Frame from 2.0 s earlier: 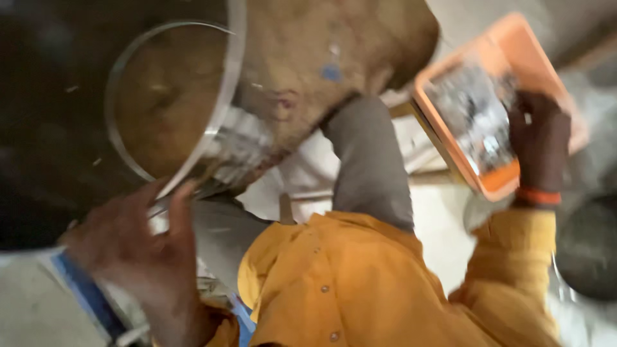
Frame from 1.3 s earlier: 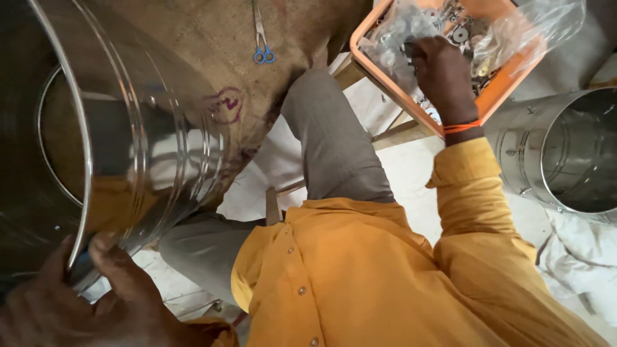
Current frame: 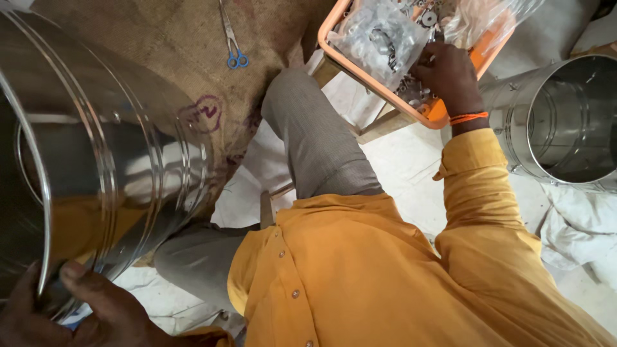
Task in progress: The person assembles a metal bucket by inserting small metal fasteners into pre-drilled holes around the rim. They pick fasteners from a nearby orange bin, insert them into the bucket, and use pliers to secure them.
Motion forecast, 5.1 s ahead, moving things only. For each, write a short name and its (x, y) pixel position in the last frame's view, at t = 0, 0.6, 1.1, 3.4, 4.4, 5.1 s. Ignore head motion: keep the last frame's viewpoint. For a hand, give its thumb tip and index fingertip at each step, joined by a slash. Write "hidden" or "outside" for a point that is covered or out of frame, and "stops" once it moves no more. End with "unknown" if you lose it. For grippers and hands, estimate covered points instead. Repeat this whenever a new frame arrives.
large open steel drum: (85, 159) (78, 168) (39, 158) stops
flat metal washer: hidden hidden hidden (247, 211) (242, 189) (239, 186)
left hand: (80, 280)/(50, 277) (67, 281)/(35, 292) (81, 300)/(60, 301) (249, 211)/(257, 209) (240, 192)/(246, 194) (237, 190)/(242, 193)
right hand: (415, 67)/(423, 57) (437, 36)/(433, 36) (411, 69)/(415, 61) outside outside/(381, 5) (250, 172)/(240, 157)

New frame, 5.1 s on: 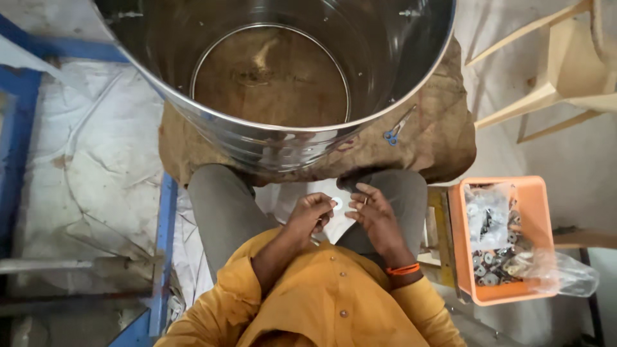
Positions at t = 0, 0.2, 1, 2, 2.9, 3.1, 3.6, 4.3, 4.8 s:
large open steel drum: (273, 63) (273, 63) (273, 63) (273, 63) (273, 63) (273, 63) (273, 63) (273, 63) (260, 15)
small steel eye bolt: hidden hidden (354, 202) (354, 197) (391, 112) (391, 109) (393, 108) (389, 112) (387, 115)
flat metal washer: (336, 202) (330, 204) (343, 194) (357, 197) (382, 128) (390, 108) (392, 105) (388, 110) (385, 113)
left hand: (333, 203)/(331, 208) (333, 200)/(332, 204) (337, 195)/(336, 197) (336, 210)/(334, 204) (294, 219)/(303, 214) (295, 218)/(304, 214) (291, 215)/(299, 213) (311, 209)/(323, 198) (376, 80)/(385, 73)
right hand: (359, 204)/(357, 188) (364, 209)/(364, 189) (359, 207)/(357, 199) (363, 200)/(365, 195) (397, 114)/(397, 120) (397, 112)/(401, 114) (395, 109)/(403, 108) (393, 116)/(398, 110) (390, 117)/(395, 110)

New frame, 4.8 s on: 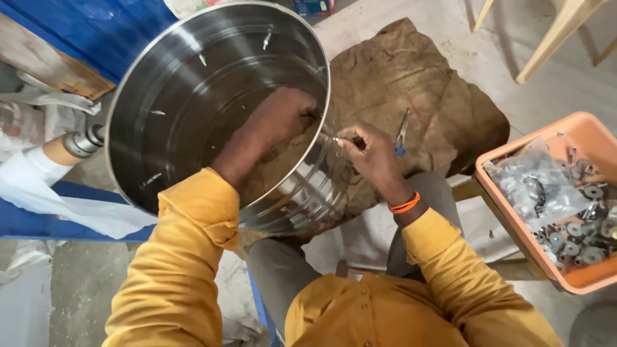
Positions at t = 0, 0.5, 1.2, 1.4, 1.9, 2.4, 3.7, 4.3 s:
left hand: (308, 122)/(313, 113) (317, 126)/(318, 121) (327, 127)/(325, 126) stops
right hand: (341, 141)/(342, 133) (345, 135)/(343, 127) (345, 137)/(344, 131) (347, 138)/(346, 130) (345, 143)/(345, 134) (344, 138)/(355, 141) (340, 140)/(343, 128) (341, 137)/(354, 138)

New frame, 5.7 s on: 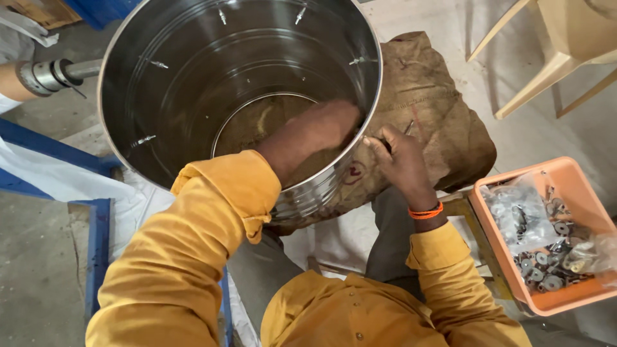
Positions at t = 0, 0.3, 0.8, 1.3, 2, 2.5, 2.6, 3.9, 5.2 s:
large open steel drum: (241, 96) (241, 96) (240, 96) (242, 100) (245, 101) (242, 109) (239, 112) (230, 127) (232, 121)
left hand: (352, 132)/(354, 131) (352, 124)/(357, 117) (355, 133)/(360, 131) (359, 122)/(360, 117) (357, 121)/(362, 121) (357, 123)/(362, 122) (359, 122)/(361, 120) (351, 124)/(355, 119) (349, 118)/(356, 113)
right hand: (366, 140)/(382, 145) (367, 140)/(381, 147) (366, 140)/(380, 147) (367, 141)/(380, 148) (369, 137)/(372, 143) (369, 145)/(377, 146) (371, 138)/(375, 153) (367, 136)/(365, 150) (368, 134)/(370, 145)

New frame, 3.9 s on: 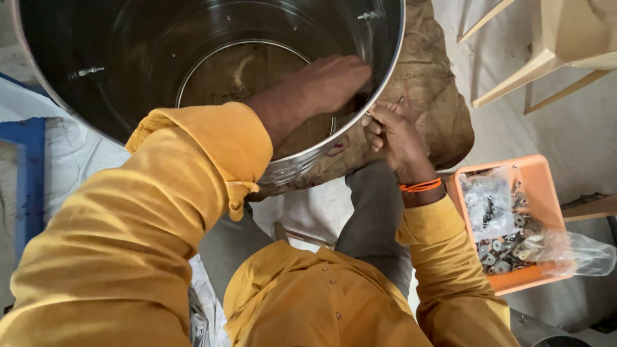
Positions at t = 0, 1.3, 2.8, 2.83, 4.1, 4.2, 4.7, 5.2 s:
large open steel drum: (212, 67) (215, 59) (230, 79) (230, 79) (240, 46) (240, 48) (239, 40) (321, 120)
left hand: (354, 87)/(359, 82) (354, 80)/(362, 76) (306, 158)/(280, 151) (307, 157)/(280, 151) (304, 169)/(282, 165) (304, 170)/(282, 165) (294, 162)/(274, 160) (258, 182)/(237, 163)
right hand: (371, 104)/(366, 120) (374, 102)/(373, 115) (389, 158)/(381, 166) (391, 151)/(382, 162) (385, 42)/(377, 61) (385, 44)/(382, 63) (399, 103)/(389, 120) (543, 221)/(534, 220)

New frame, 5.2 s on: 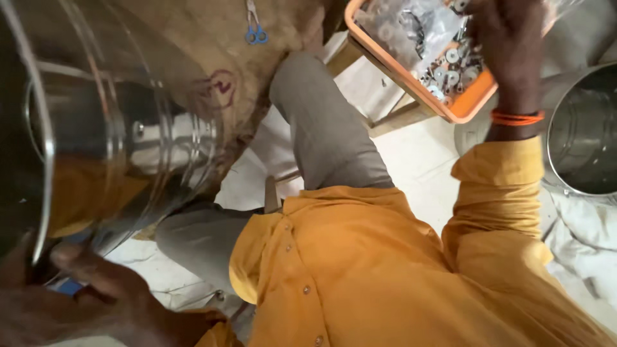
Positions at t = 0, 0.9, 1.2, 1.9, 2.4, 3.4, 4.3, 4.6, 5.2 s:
large open steel drum: (87, 130) (107, 123) stops
small steel eye bolt: hidden hidden hidden hidden (476, 52) (280, 169) (273, 171) (267, 168) (267, 178)
left hand: (65, 257)/(38, 251) (59, 263)/(38, 255) (73, 252)/(47, 243) (138, 234)/(126, 226) (214, 191)/(211, 185) (261, 175)/(262, 176) (262, 169)/(257, 168) (265, 173)/(259, 173) (268, 183)/(265, 173)
right hand: (481, 4)/(471, 11) (433, 66)/(441, 55) (445, 54)/(448, 51) (447, 58)/(453, 53) (459, 58)/(463, 54) (280, 161)/(265, 149) (279, 176)/(281, 166) (275, 171)/(273, 156) (277, 183)/(257, 159)

